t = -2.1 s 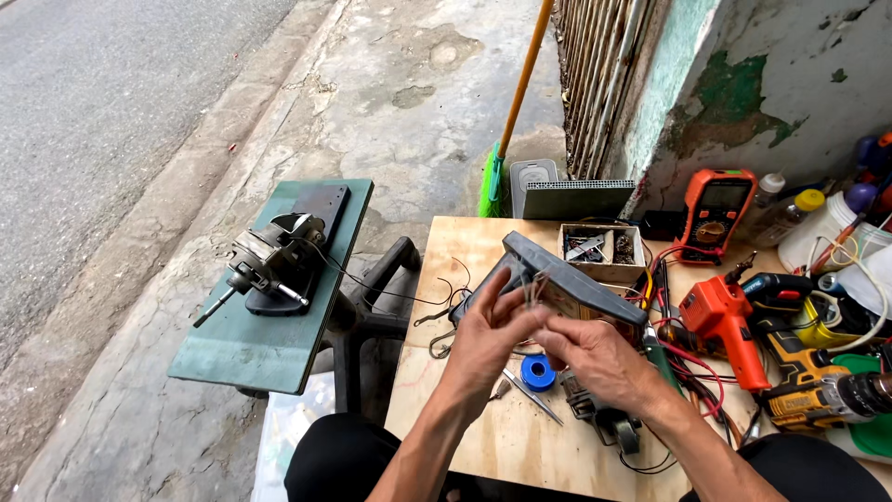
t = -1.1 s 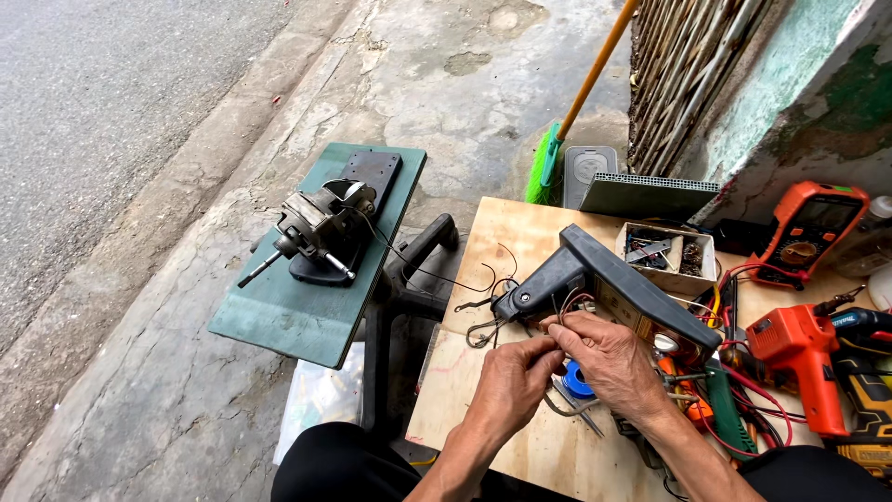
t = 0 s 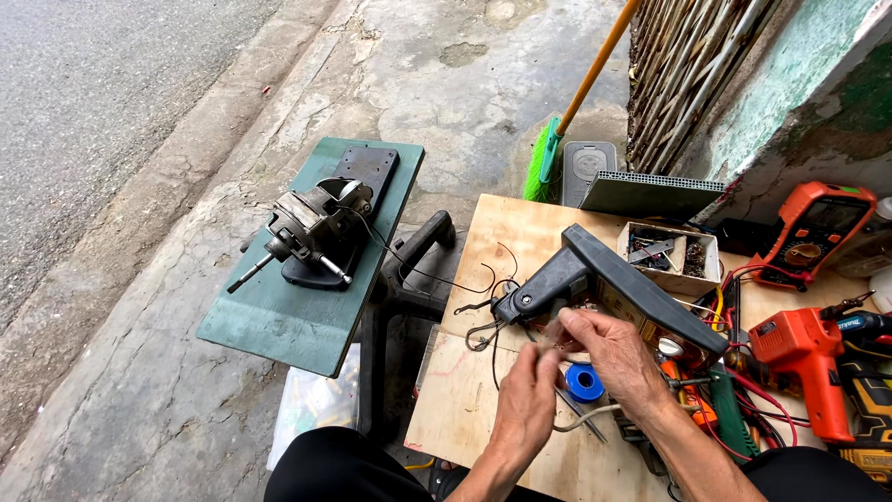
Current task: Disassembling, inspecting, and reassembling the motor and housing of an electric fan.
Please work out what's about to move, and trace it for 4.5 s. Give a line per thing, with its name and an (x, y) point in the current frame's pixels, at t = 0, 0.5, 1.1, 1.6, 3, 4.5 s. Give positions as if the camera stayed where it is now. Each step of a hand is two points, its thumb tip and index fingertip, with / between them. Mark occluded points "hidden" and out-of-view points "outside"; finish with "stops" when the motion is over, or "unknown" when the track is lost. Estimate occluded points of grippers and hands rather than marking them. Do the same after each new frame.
dark gray fan stand housing: (584, 264) (585, 263) (610, 258) (632, 258) (662, 259) (651, 265)
power cord and wire bundle: (549, 346) (515, 342) (523, 328) (535, 338) (558, 332) (552, 321)
left hand: (551, 349)/(559, 367) (509, 318)/(492, 324) (527, 314)/(518, 313) (516, 293)/(527, 317) (539, 327)/(537, 304) (538, 298)/(535, 289)
right hand: (564, 314)/(545, 332) (618, 314)/(637, 263) (652, 320)/(673, 269) (673, 333)/(699, 283) (696, 332)/(725, 288) (693, 329)/(710, 304)

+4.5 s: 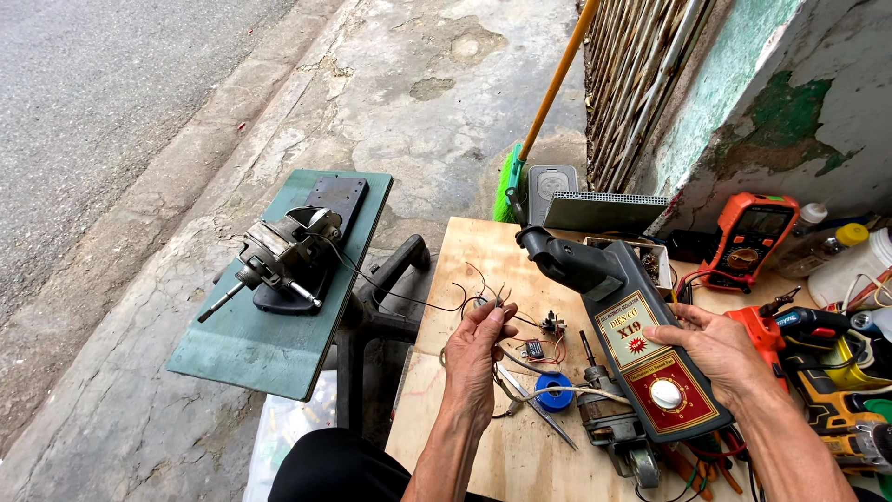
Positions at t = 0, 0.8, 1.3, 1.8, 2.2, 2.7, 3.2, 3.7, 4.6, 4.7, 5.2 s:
dark gray fan stand housing: (609, 276) (633, 221) (558, 244) (534, 306) (557, 327) (602, 361) (596, 339) (594, 330) (512, 229) (500, 238) (496, 278)
left hand: (500, 310)/(498, 302) (531, 277)/(510, 274) (478, 226)/(494, 230) (492, 214)/(523, 236) (536, 239)/(533, 241) (633, 300)/(618, 274) (600, 271)/(585, 256) (613, 265)/(584, 224) (425, 204)/(440, 195) (419, 222)/(441, 211) (438, 214)/(448, 214)
right hand: (646, 333)/(660, 308) (646, 314)/(692, 276) (608, 342)/(620, 308) (600, 381)/(608, 366) (635, 350)/(631, 342) (631, 218)/(630, 187) (660, 256)/(673, 244) (669, 284)/(663, 274) (606, 416)/(627, 435) (611, 414)/(632, 431) (609, 412)/(627, 405)

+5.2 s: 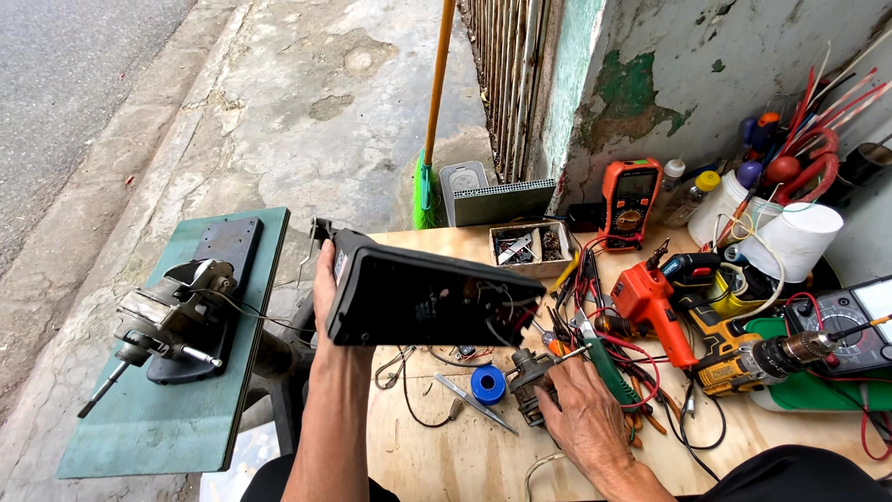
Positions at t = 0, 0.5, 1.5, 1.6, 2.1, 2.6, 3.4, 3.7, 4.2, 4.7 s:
dark gray fan stand housing: (404, 293) (301, 280) (427, 309) (426, 310) (440, 325) (462, 329) (464, 338) (467, 350) (469, 359) (464, 364)
gray metal fan motor: (537, 386) (537, 387) (532, 384) (534, 382) (570, 317) (601, 289) (598, 286) (597, 289) (603, 288) (596, 291)
left hand: (330, 242)/(341, 240) (190, 249)/(170, 255) (386, 256)/(362, 235) (387, 259)/(361, 237) (437, 269)/(414, 235) (480, 279)/(456, 244) (494, 288)/(473, 248) (499, 287)/(474, 248) (507, 296)/(482, 260) (506, 300)/(483, 266)
right hand: (540, 393)/(553, 382) (538, 396)/(553, 383) (503, 410)/(542, 354) (506, 408)/(544, 354) (582, 328)/(594, 280) (657, 265)/(596, 256) (650, 270)/(609, 257) (645, 272)/(610, 256) (649, 275)/(627, 256) (640, 270)/(610, 265)

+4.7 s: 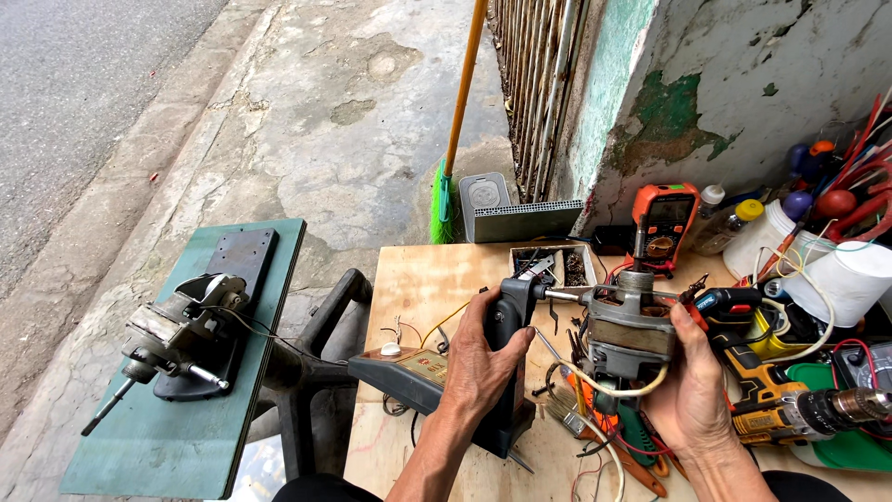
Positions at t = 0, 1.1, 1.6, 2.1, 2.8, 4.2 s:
dark gray fan stand housing: (481, 397) (482, 410) (485, 410) (467, 410) (464, 407) (465, 415)
gray metal fan motor: (630, 332) (637, 344) (638, 346) (614, 352) (618, 352) (606, 373)
left hand: (529, 332)/(505, 293) (535, 346)/(512, 295) (537, 354)/(515, 301) (514, 344)/(507, 281) (525, 318)/(517, 283) (532, 303)/(540, 305)
right hand: (679, 310)/(644, 300) (670, 320)/(630, 296) (673, 312)/(629, 295) (645, 372)/(666, 329) (643, 339)/(595, 330) (596, 398)/(616, 340)

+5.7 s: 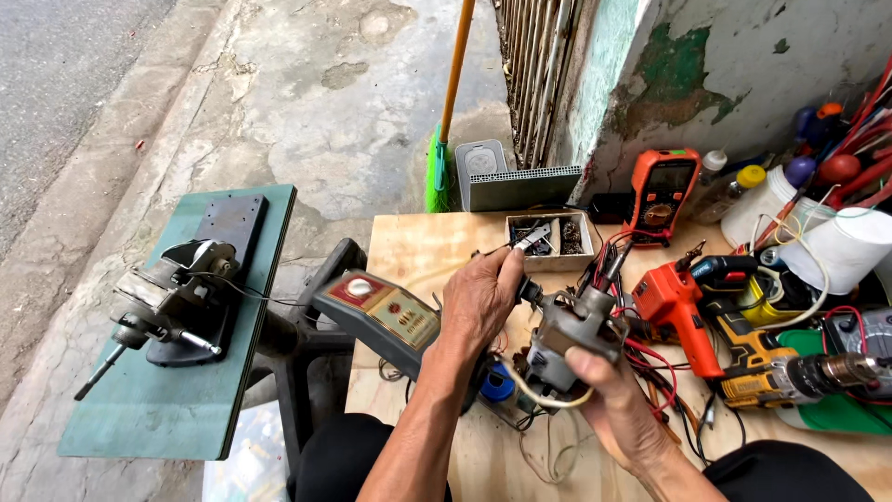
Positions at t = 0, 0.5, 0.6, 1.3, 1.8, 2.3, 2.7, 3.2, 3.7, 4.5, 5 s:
dark gray fan stand housing: (425, 349) (428, 360) (436, 358) (440, 386) (433, 359) (455, 353) (447, 332) (476, 290) (469, 288) (479, 277) (458, 266)
gray metal fan motor: (573, 344) (569, 345) (572, 341) (574, 344) (572, 343) (578, 339) (570, 346) (488, 371) (436, 371) stops
orange-handled screwdriver: (580, 372) (580, 372) (580, 372) (580, 372) (580, 372) (580, 372) (580, 372) (580, 372) (580, 372) (575, 361) (594, 343)
left hand: (519, 253)/(508, 285) (509, 256)/(499, 295) (513, 255)/(498, 289) (510, 262)/(498, 309) (500, 260)/(499, 289) (493, 256)/(513, 288) (487, 249)/(512, 289) (420, 379)/(408, 339) (422, 353)/(414, 334) (415, 358)/(412, 340) (409, 359)/(408, 339)
right hand: (573, 361)/(551, 321) (555, 359)/(565, 317) (571, 342)/(560, 312) (551, 386)/(597, 312) (588, 327)/(564, 321) (574, 350)/(563, 314) (547, 393)/(594, 309) (471, 392)/(514, 333) (446, 394)/(446, 340) (581, 385)/(600, 367) (610, 338)/(632, 330)

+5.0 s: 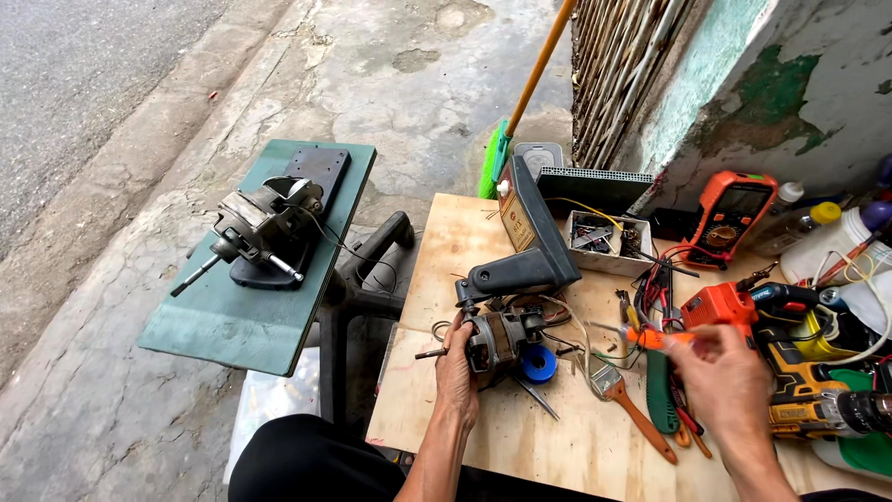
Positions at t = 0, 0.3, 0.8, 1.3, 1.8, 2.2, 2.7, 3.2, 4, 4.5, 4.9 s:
orange-handled screwdriver: (658, 339) (694, 302) (510, 241) (506, 232) (497, 231) (488, 236) (498, 243) (487, 237) (473, 245) (478, 244) (485, 241)
right hand: (668, 341)/(690, 338) (702, 293)/(723, 276) (529, 229)/(538, 208) (523, 222)/(531, 206) (499, 247)/(508, 214) (485, 255)/(490, 225) (495, 258)/(516, 244) (483, 231)/(519, 233) (480, 260)/(487, 244) (488, 259)/(499, 244) (491, 258)/(505, 236)

